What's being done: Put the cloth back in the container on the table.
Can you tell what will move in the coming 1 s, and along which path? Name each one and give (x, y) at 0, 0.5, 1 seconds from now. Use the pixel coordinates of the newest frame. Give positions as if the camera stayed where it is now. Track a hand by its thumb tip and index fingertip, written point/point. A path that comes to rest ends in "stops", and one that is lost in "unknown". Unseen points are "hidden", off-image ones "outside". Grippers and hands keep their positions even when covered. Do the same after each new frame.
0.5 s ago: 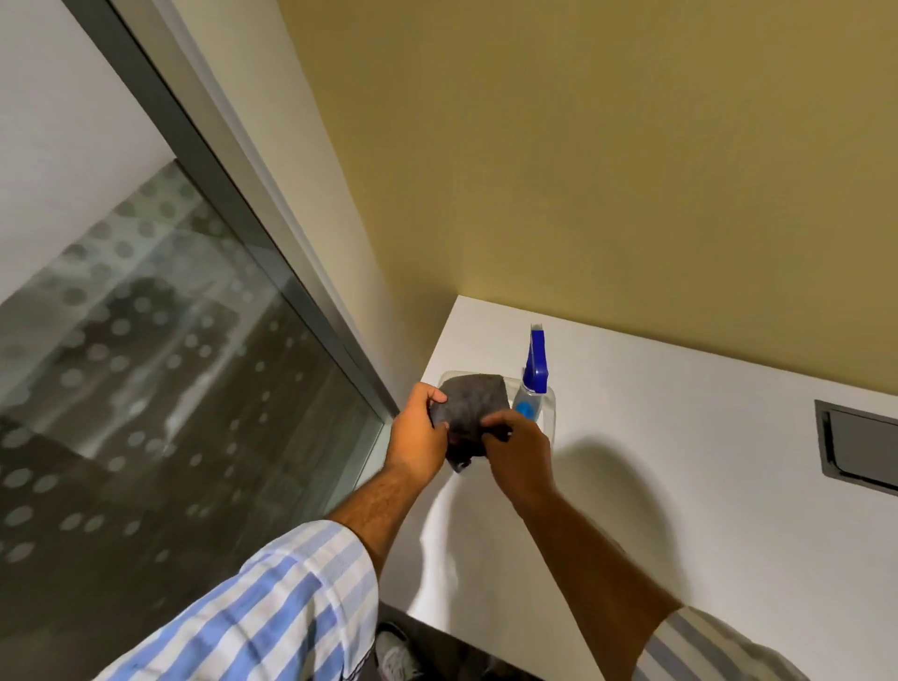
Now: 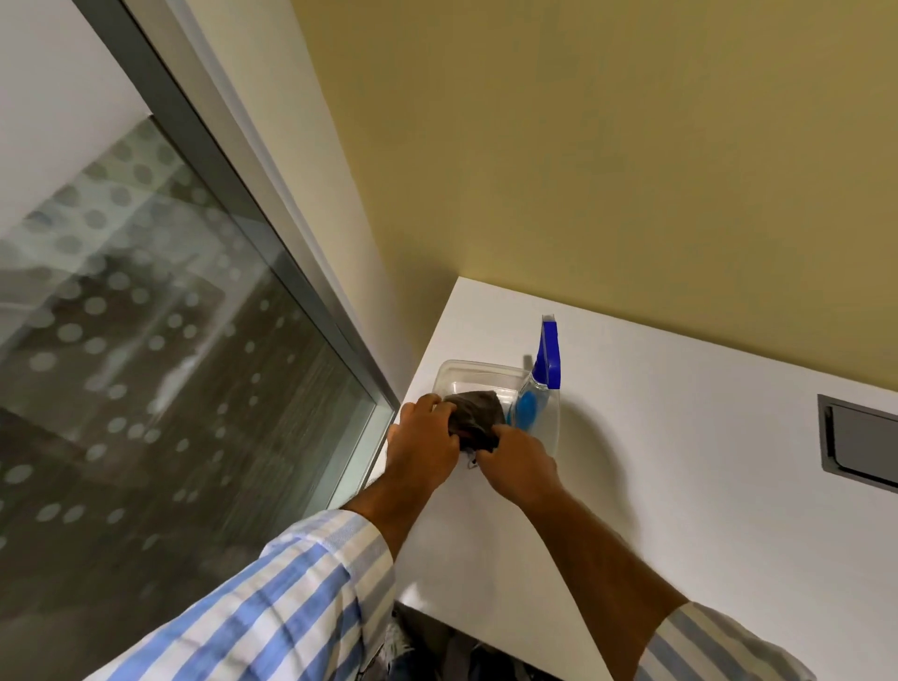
left hand: (462, 428)/(452, 408) (469, 453)/(464, 426) (464, 462)/(462, 426)
right hand: (475, 448)/(484, 446) (481, 474)/(488, 457) (450, 467)/(470, 436)

